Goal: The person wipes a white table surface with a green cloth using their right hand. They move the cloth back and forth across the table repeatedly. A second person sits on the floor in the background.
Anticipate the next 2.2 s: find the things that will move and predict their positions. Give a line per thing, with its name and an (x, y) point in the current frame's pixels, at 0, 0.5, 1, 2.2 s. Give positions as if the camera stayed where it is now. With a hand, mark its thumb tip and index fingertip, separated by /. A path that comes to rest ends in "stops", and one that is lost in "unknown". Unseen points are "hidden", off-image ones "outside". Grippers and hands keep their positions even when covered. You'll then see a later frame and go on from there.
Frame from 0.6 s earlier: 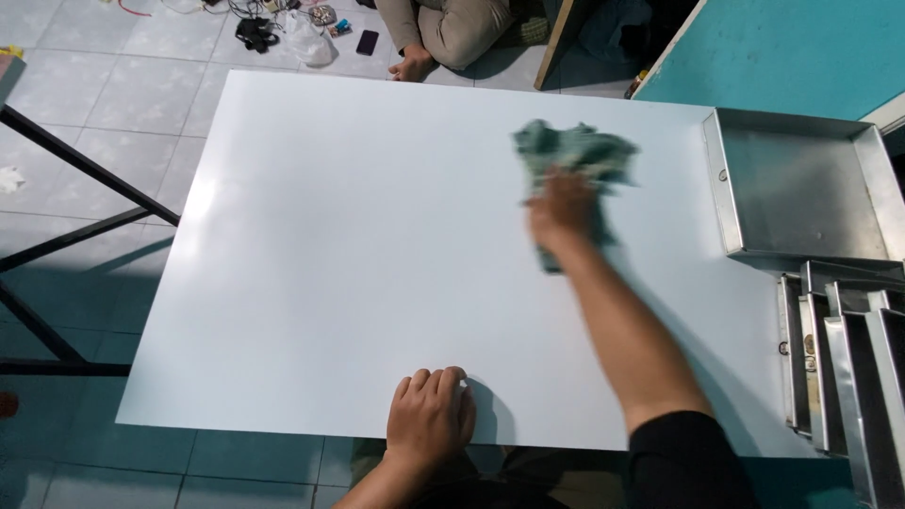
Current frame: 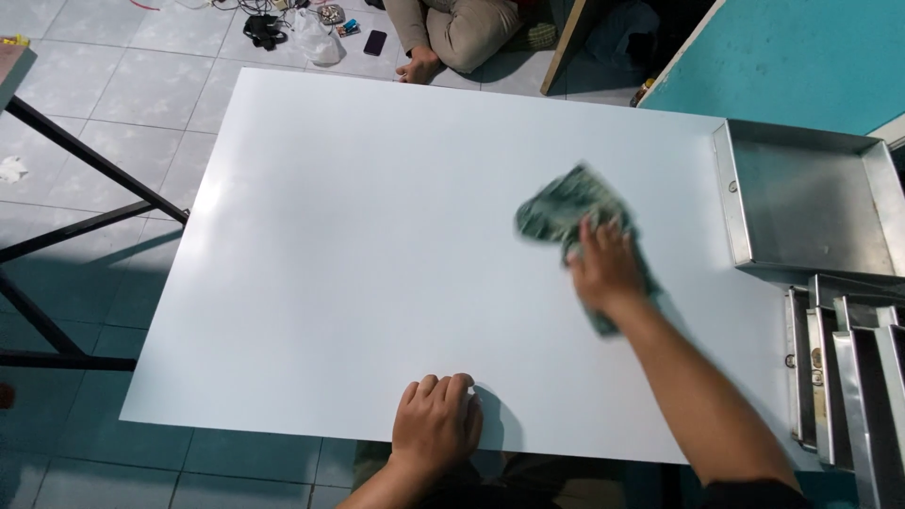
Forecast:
green cloth: (583, 229) (405, 268) (518, 171) (480, 261)
right hand: (571, 256)/(585, 217) (407, 319)/(396, 275) (494, 202)/(503, 167) (491, 294)/(478, 259)

